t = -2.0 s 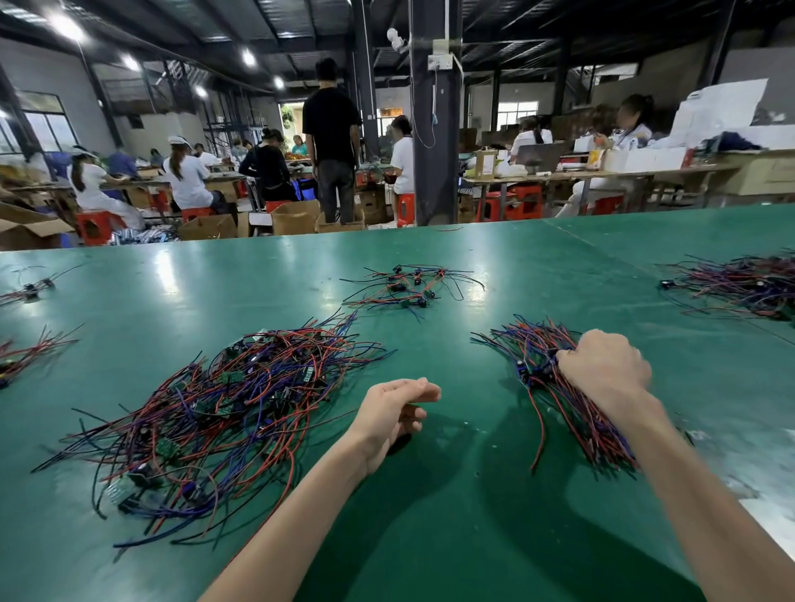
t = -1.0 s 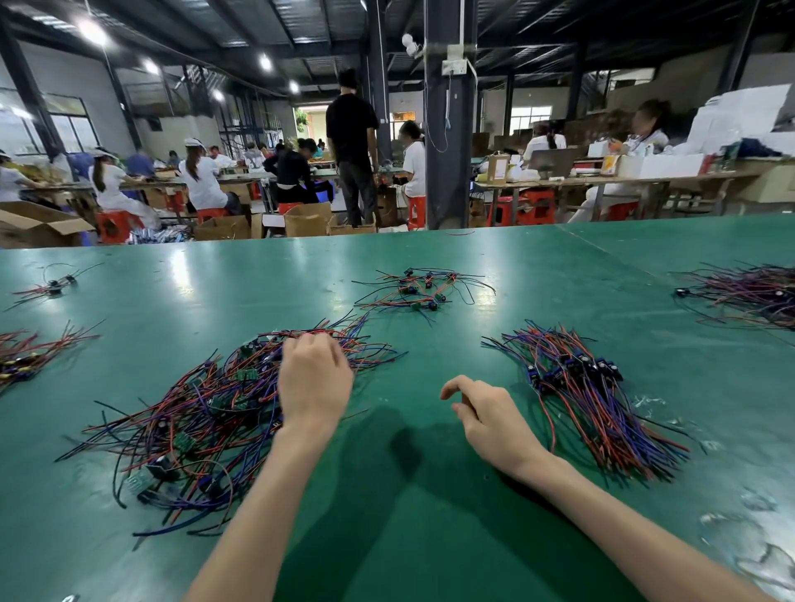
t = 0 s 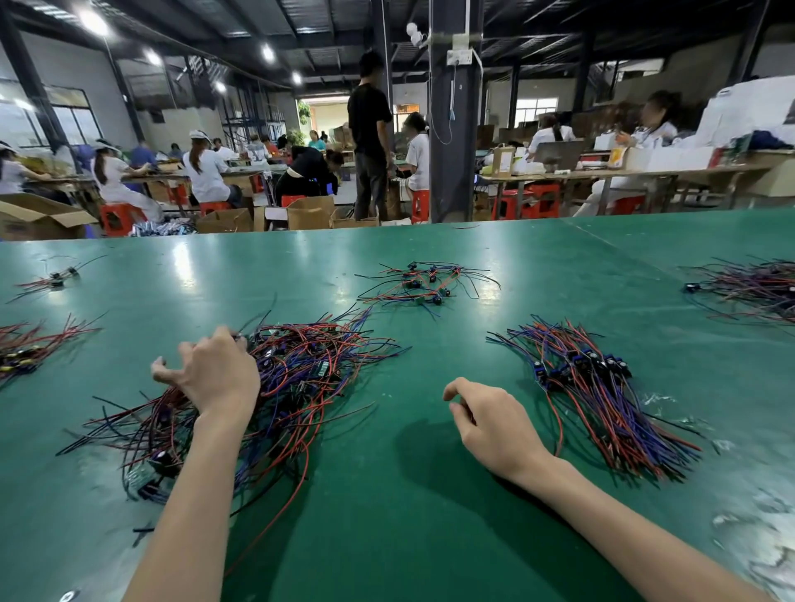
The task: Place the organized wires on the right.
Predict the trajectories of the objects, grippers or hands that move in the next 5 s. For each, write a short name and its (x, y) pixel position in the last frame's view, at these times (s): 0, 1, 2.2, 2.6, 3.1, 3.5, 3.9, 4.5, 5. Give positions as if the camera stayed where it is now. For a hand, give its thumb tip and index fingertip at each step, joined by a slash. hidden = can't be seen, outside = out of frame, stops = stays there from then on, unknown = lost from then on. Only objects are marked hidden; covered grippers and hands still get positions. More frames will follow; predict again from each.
small circuit module with red, blue and black wires: (237, 339) (442, 374) (467, 400) (456, 410) (442, 411) (409, 380) (419, 386) (444, 411) (452, 418)
left hand: (233, 343)/(231, 350) (440, 378)/(441, 363) (443, 381)/(445, 383) (449, 390)/(450, 388) (441, 384)/(440, 388) (394, 360)/(390, 367) (405, 365)/(400, 371) (442, 386)/(442, 389) (443, 386)/(448, 382)
right hand: (452, 397)/(444, 391) (453, 370)/(439, 383) (463, 383)/(441, 385) (451, 387)/(434, 383) (434, 407)/(428, 401) (437, 416)/(422, 415) (431, 419)/(419, 437) (436, 410)/(438, 421) (435, 394)/(426, 417)

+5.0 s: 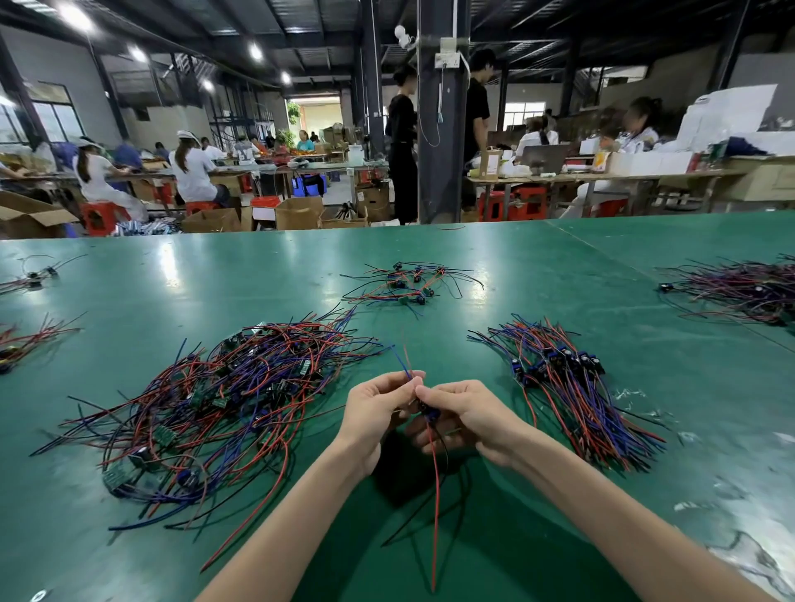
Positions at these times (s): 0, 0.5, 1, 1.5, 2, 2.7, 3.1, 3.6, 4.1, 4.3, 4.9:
small circuit module with red, blue and black wires: (430, 413) (432, 428) (432, 431) (429, 440) (430, 444) (429, 445) (428, 447) (429, 447) (441, 423) (436, 429) (427, 443)
left hand: (422, 382)/(426, 378) (423, 380)/(427, 378) (391, 364)/(393, 369) (363, 349)/(366, 357) (365, 346)/(359, 359) (364, 352)/(370, 353) (364, 348)/(363, 357) (362, 351)/(370, 353) (425, 388)/(435, 387) (427, 388)/(429, 390) (361, 353)/(361, 354)
right hand: (413, 390)/(404, 413) (409, 399)/(405, 418) (411, 410)/(414, 432) (405, 418)/(411, 442) (406, 423)/(410, 448) (406, 426)/(409, 451) (405, 426)/(408, 451) (405, 428)/(408, 452) (423, 390)/(418, 417) (418, 400)/(413, 423) (398, 416)/(404, 446)

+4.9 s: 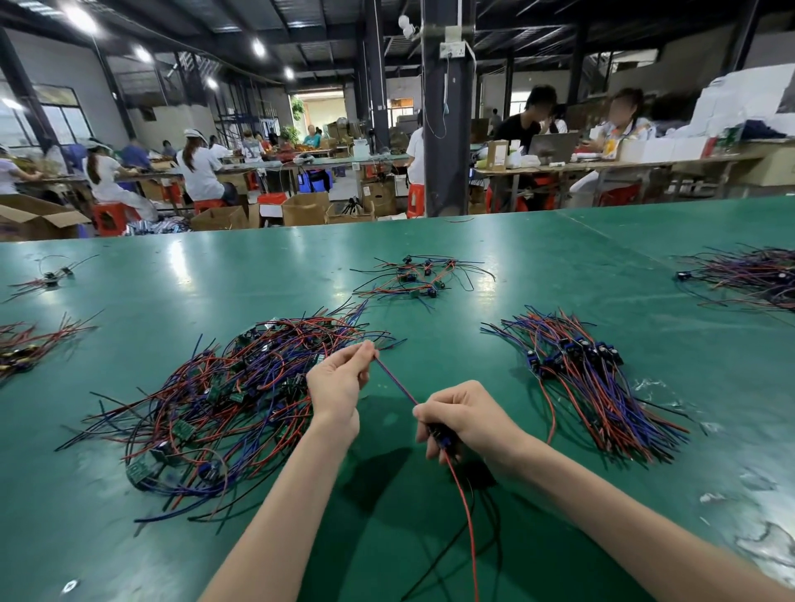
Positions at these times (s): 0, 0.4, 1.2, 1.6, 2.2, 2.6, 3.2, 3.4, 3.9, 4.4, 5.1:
small circuit module with red, blue and black wires: (443, 436) (443, 442) (464, 382) (463, 386) (423, 354) (413, 354) (373, 344) (371, 342) (417, 348) (398, 339) (363, 336)
left hand: (375, 347)/(375, 348) (338, 334)/(339, 333) (460, 402)/(464, 401) (468, 404)/(469, 413) (433, 371)/(440, 375) (425, 368)/(433, 375) (382, 356)/(393, 366) (379, 354)/(390, 364) (426, 365)/(431, 370) (407, 354)/(413, 358) (371, 346)/(378, 350)
right hand: (414, 410)/(421, 439) (417, 414)/(422, 442) (450, 351)/(440, 366) (450, 353)/(442, 364) (426, 382)/(425, 395) (421, 394)/(427, 402) (409, 429)/(425, 427) (408, 428)/(426, 428) (424, 375)/(431, 405) (421, 395)/(430, 416) (407, 414)/(425, 442)

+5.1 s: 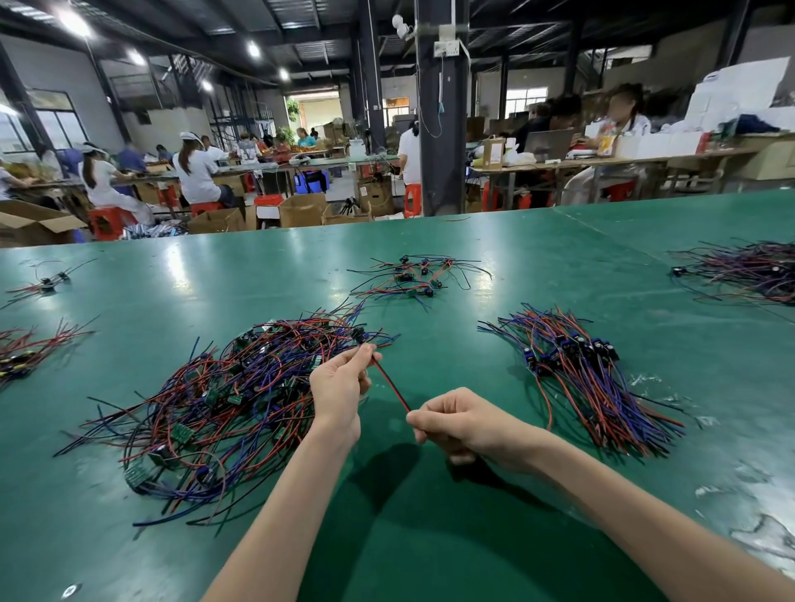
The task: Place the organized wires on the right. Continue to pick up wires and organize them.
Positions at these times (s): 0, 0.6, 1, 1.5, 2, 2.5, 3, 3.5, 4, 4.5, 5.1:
small circuit module with red, blue and black wires: (360, 336) (362, 334) (413, 345) (475, 301) (561, 305) (563, 334) hidden hidden hidden hidden hidden
small circuit module with curved red, blue and black wires: hidden hidden hidden hidden hidden hidden hidden hidden (322, 327) (430, 376) (431, 378)
left hand: (369, 346)/(376, 351) (372, 346)/(379, 349) (423, 363)/(429, 368) (433, 365)/(441, 367) (418, 361)/(435, 366) (427, 372)/(442, 372) (381, 364)/(386, 349) (330, 380)/(328, 368) (326, 338)/(323, 331) (423, 351)/(422, 346) (355, 336)/(362, 335)
right hand: (405, 413)/(423, 441) (404, 423)/(428, 445) (414, 393)/(411, 415) (479, 330)/(477, 348) (563, 325)/(567, 347) (564, 341)/(584, 331) (522, 336)/(525, 328) (441, 399)/(438, 390) (442, 397)/(437, 391) (422, 390)/(426, 391) (424, 385)/(429, 382)

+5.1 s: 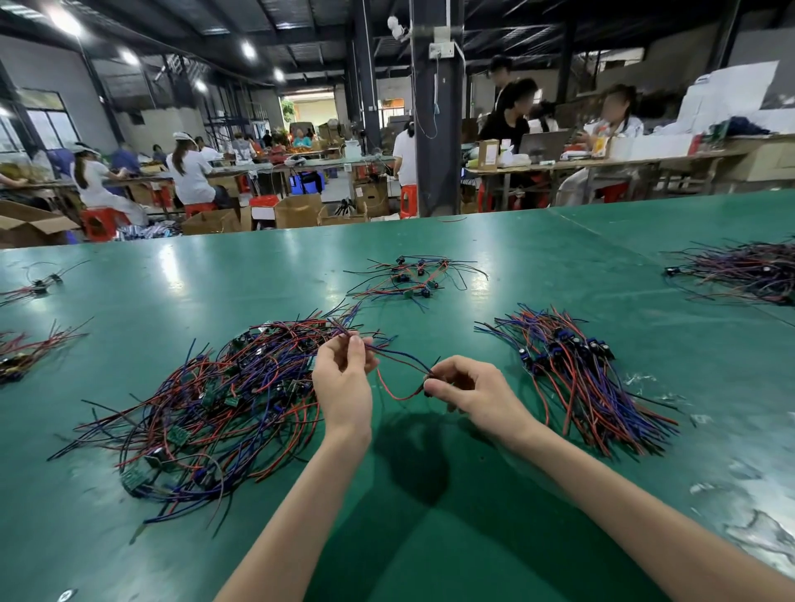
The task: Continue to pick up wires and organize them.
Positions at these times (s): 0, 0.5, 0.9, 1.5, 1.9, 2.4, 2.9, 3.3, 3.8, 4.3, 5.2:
small circuit module with curved red, blue and black wires: (429, 379) (436, 373) (409, 343) (414, 349) (393, 338) (352, 322) (376, 330) (439, 379) (438, 386) (442, 405) (443, 409)
loose red wire: (393, 393) (415, 343) (444, 347) (457, 336) (440, 381) (430, 388) (456, 289) stops
left hand: (353, 337)/(359, 335) (429, 376)/(430, 371) (406, 353)/(412, 352) (410, 353)/(419, 338) (389, 345)/(393, 329) (346, 333)/(347, 317) (372, 340)/(374, 325) (439, 382)/(439, 388) (429, 368)/(436, 366) (426, 364)/(421, 380) (431, 374)/(435, 375)
right hand: (421, 386)/(427, 382) (437, 366)/(435, 369) (467, 350)/(453, 362) (472, 356)/(460, 362) (464, 375)/(457, 373) (459, 383)/(471, 362) (441, 377)/(452, 335) (433, 361)/(436, 379) (433, 374)/(427, 381) (423, 392)/(425, 396) (427, 391)/(423, 413)

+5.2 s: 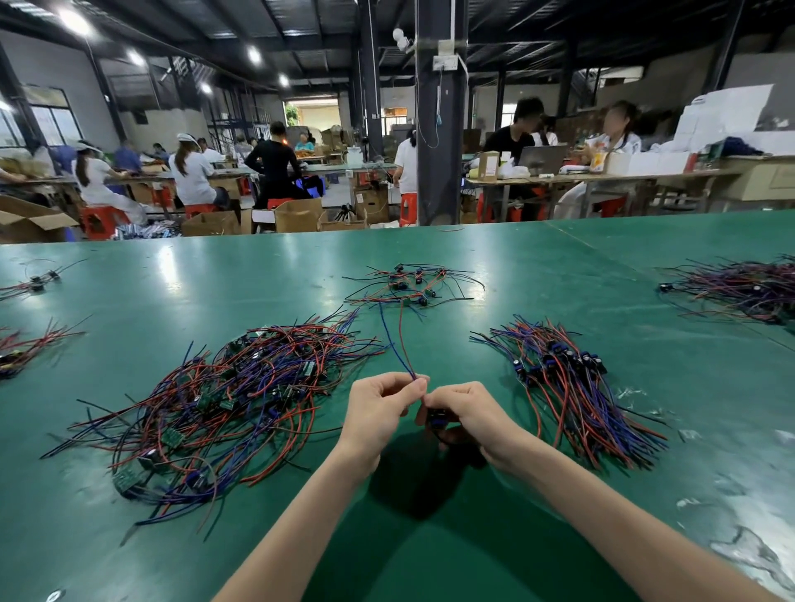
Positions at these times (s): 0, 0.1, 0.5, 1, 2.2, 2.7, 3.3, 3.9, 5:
small circuit module with curved red, blue and black wires: (437, 418) (439, 422) (437, 428) (441, 431) (438, 424) (430, 432) (429, 439) (442, 421) (427, 434)
left hand: (426, 383)/(431, 384) (427, 387)/(429, 383) (381, 361)/(385, 373) (351, 341)/(358, 350) (427, 379)/(425, 389) (367, 351)/(365, 358) (342, 349)/(338, 356) (430, 379)/(432, 383) (346, 341)/(346, 353)
right hand: (422, 399)/(417, 421) (424, 404)/(419, 427) (419, 412)/(418, 432) (422, 415)/(421, 436) (425, 398)/(421, 423) (413, 418)/(411, 437) (413, 425)/(413, 445) (427, 396)/(426, 422) (410, 417)/(408, 439)

